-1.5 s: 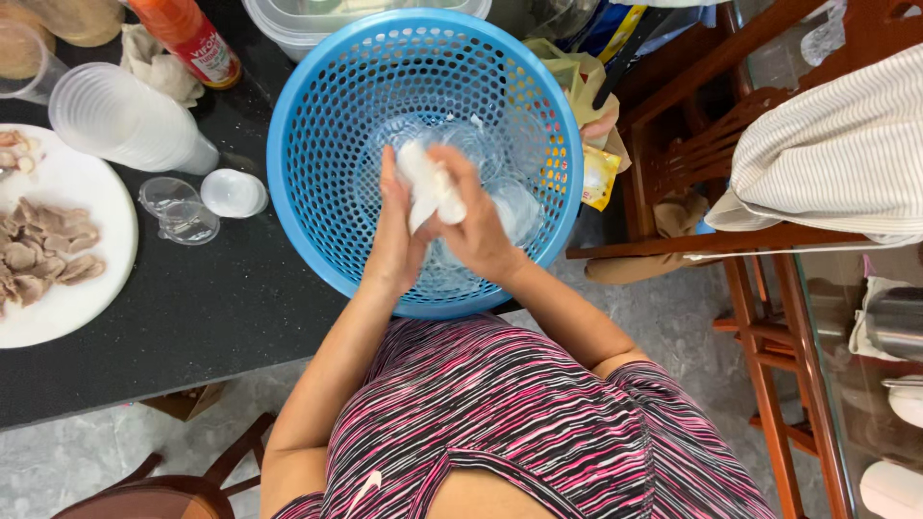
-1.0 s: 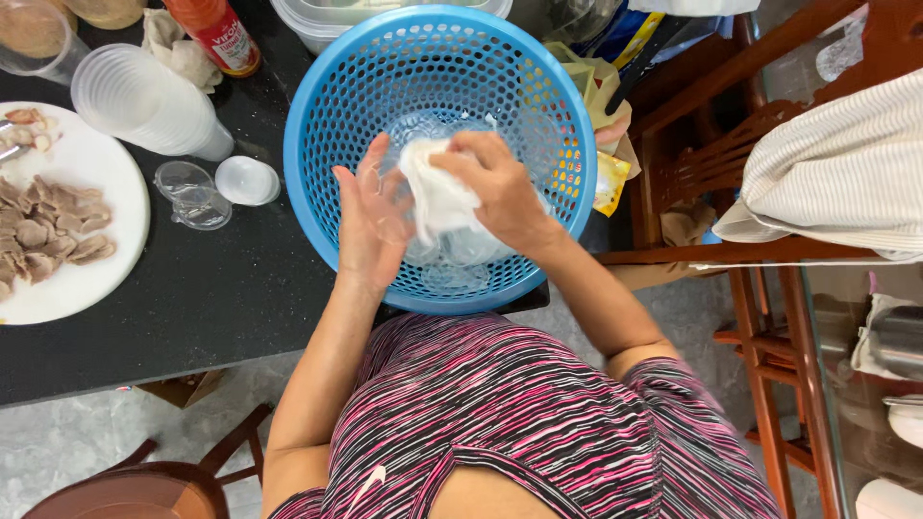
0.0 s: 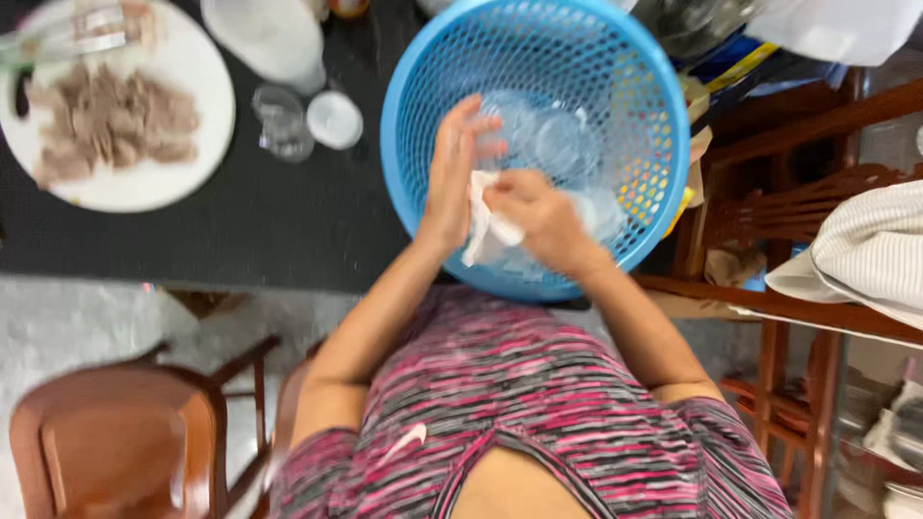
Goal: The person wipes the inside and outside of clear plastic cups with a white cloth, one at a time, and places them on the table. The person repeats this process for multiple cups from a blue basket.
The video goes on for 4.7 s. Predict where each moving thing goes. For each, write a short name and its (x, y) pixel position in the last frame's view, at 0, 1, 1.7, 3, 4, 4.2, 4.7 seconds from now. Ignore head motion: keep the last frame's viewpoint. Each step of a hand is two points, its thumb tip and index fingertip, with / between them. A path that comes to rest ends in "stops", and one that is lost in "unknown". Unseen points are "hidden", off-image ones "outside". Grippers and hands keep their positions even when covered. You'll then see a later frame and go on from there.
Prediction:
white cloth: (486, 219) (478, 222) (601, 187) (626, 183) (638, 171) (622, 145) (570, 162)
clear plastic lid: (476, 151) (434, 177) (279, 166) (497, 81) hidden hidden hidden
clear plastic lid: (560, 141) (560, 141) (560, 141) (560, 141) (642, 127) (712, 137) (683, 146)
left hand: (466, 138)/(478, 106) (458, 182)/(408, 133) (258, 159)/(254, 139) (487, 78)/(476, 70) (523, 144)/(514, 138) (530, 147)/(533, 138) (520, 166)/(525, 140)
right hand: (502, 204)/(492, 180) (484, 234)/(477, 192) (593, 193)/(607, 173) (619, 192)/(635, 173) (627, 188)/(651, 165) (611, 162)/(629, 128) (566, 183)/(562, 160)

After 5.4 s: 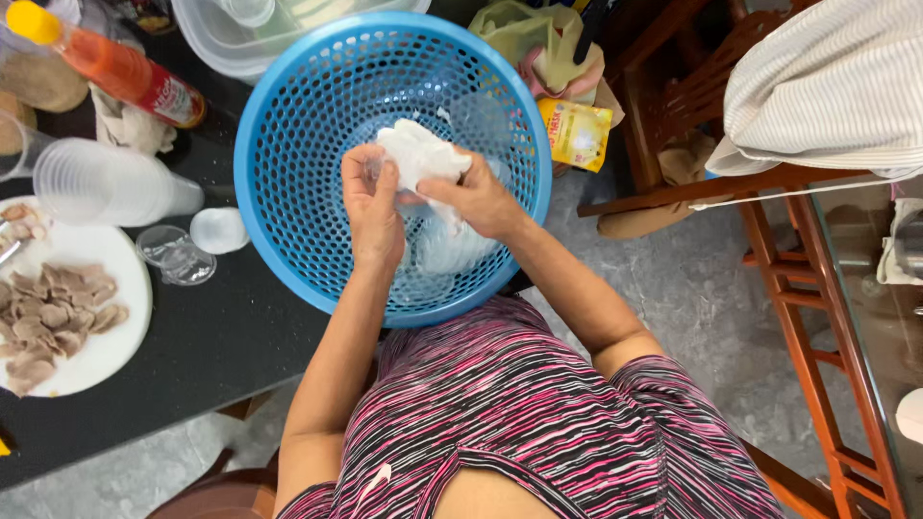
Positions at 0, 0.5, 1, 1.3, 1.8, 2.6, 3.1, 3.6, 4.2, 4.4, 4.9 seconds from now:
white cloth: (423, 159) (428, 170) (522, 147) (530, 161) (532, 163) (423, 186) (438, 212) (425, 159) (527, 152) (535, 157) (541, 146)
clear plastic lid: (397, 170) (404, 173) (362, 119) hidden hidden hidden hidden hidden hidden hidden hidden
clear plastic lid: (448, 152) (448, 152) (448, 152) (448, 152) (448, 152) (433, 166) (405, 125) (412, 129) (396, 99) (398, 123) (398, 123)
left hand: (393, 169)/(383, 158) (398, 162)/(389, 151) (350, 102)/(340, 99) (374, 120)/(377, 92) (430, 152)/(435, 118) (395, 133)/(423, 127) (335, 117)/(360, 99) (370, 111)/(387, 101) (349, 89)/(357, 90) (356, 94)/(348, 78) (479, 211)/(471, 164)
right hand: (427, 184)/(415, 158) (428, 188)/(415, 176) (522, 149)/(513, 133) (531, 160)/(524, 142) (532, 164)/(526, 145) (434, 208)/(420, 193) (448, 209)/(438, 191) (426, 161)/(415, 161) (520, 148)/(514, 141) (530, 153)/(523, 148) (535, 151)/(531, 138)

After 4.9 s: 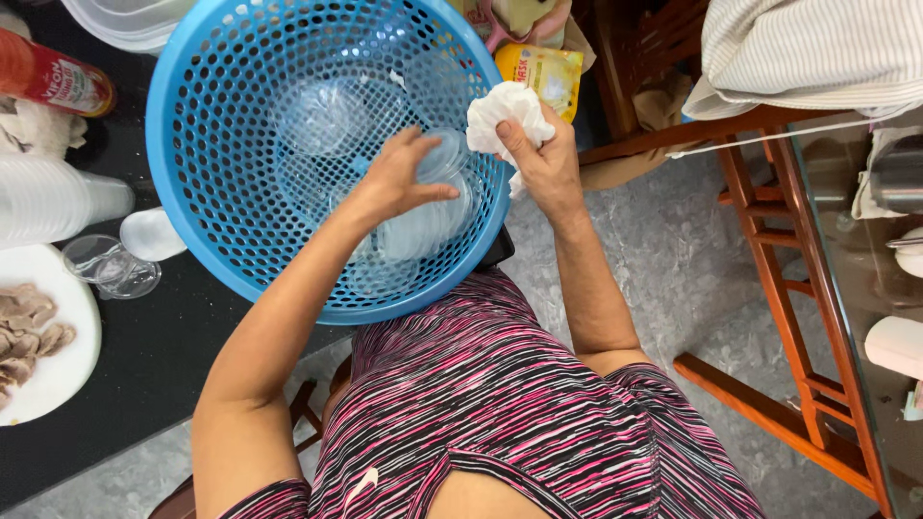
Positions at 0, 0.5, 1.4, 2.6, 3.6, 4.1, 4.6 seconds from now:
white cloth: (506, 118) (502, 117) (371, 130) (384, 211) (517, 112) (526, 122) (459, 125)
clear plastic lid: (438, 154) (449, 162) (334, 158) (284, 166) (367, 95) (359, 92) (359, 92)
clear plastic lid: (437, 84) (437, 84) (437, 84) (437, 84) (437, 84) (443, 98) (415, 122)
left hand: (449, 190)/(436, 139) (432, 180)/(426, 163) (320, 130)/(329, 90) (215, 136)/(274, 86) (352, 88)/(340, 60) (452, 123)/(417, 57) (434, 133)/(418, 104)
right hand: (499, 125)/(495, 109) (494, 128)/(493, 102) (379, 183)/(364, 137) (395, 223)/(370, 203) (511, 122)/(513, 90) (521, 133)/(525, 102) (462, 148)/(458, 109)

